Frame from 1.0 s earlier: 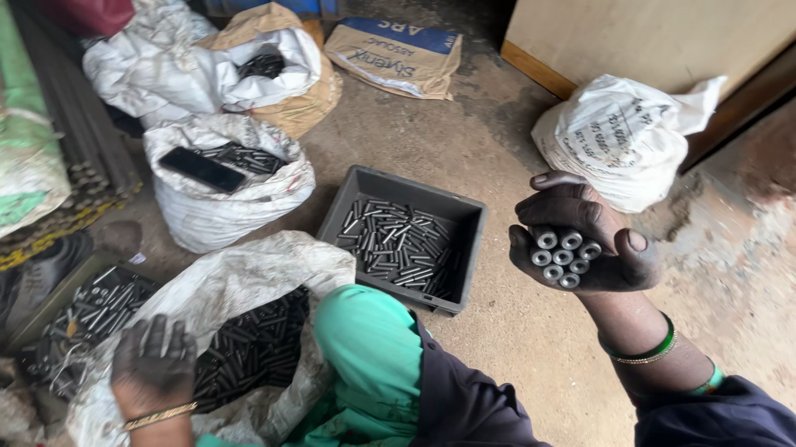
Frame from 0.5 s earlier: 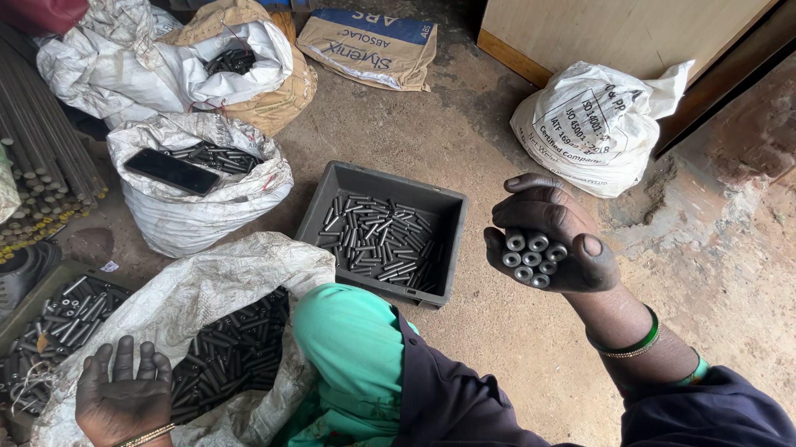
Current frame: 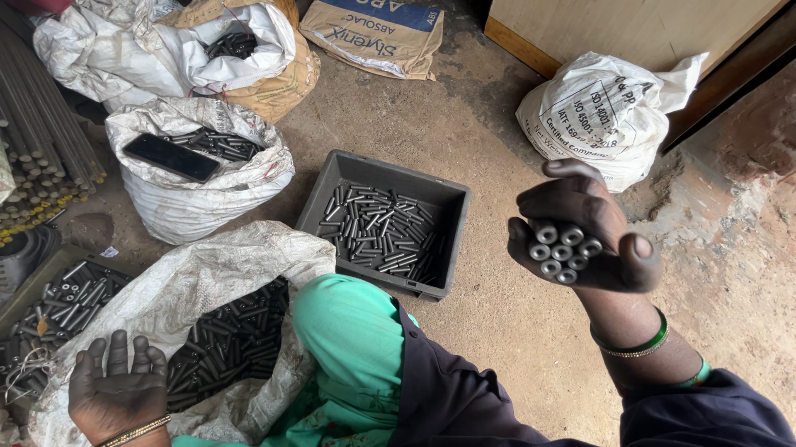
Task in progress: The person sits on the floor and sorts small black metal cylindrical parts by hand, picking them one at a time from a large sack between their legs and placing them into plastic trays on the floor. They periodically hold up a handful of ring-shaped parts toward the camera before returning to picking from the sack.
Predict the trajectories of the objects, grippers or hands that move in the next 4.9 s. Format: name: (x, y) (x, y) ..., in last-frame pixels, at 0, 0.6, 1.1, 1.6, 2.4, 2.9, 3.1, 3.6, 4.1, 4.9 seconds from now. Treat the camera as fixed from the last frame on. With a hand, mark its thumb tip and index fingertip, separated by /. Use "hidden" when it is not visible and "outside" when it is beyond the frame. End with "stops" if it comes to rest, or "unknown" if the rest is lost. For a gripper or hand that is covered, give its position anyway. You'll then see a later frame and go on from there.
bunch of hollow black metal cylinders: (562, 251) (555, 217) (508, 228) (472, 225) (292, 156) (299, 151) (295, 160) hidden hidden (281, 172)
left hand: (75, 356)/(98, 345) (73, 359)/(94, 348) (73, 361)/(90, 355) (95, 349)/(101, 345) (245, 293)/(226, 301) (297, 347)/(277, 304) (304, 361)/(293, 310) (281, 347)/(273, 314) (286, 341)/(266, 315) (280, 331)/(274, 303)
right hand: (632, 242)/(546, 208) (561, 194)/(569, 181) (510, 186)/(511, 191) (474, 193)/(479, 198) (266, 124)/(261, 125) (279, 120)/(275, 122) (278, 132)/(275, 134) (254, 173)/(250, 177) (244, 178)/(241, 183) (260, 140)/(256, 143)

